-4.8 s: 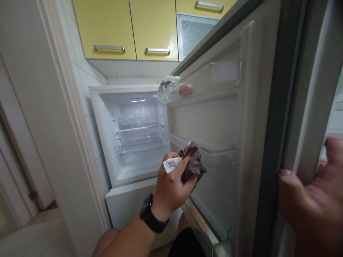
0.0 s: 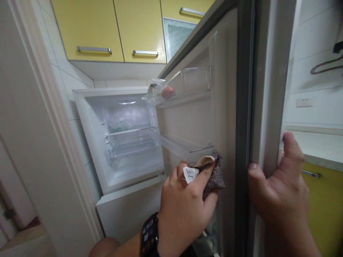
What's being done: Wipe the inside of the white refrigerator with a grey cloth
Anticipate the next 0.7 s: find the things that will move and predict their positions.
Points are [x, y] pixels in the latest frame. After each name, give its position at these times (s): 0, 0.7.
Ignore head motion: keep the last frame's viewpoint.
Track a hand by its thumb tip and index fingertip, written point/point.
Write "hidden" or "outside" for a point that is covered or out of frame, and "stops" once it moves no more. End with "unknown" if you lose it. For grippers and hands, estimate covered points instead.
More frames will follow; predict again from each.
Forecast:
grey cloth with white label: [208, 173] [183, 171]
left hand: [212, 189]/[214, 160] [184, 177]/[184, 154]

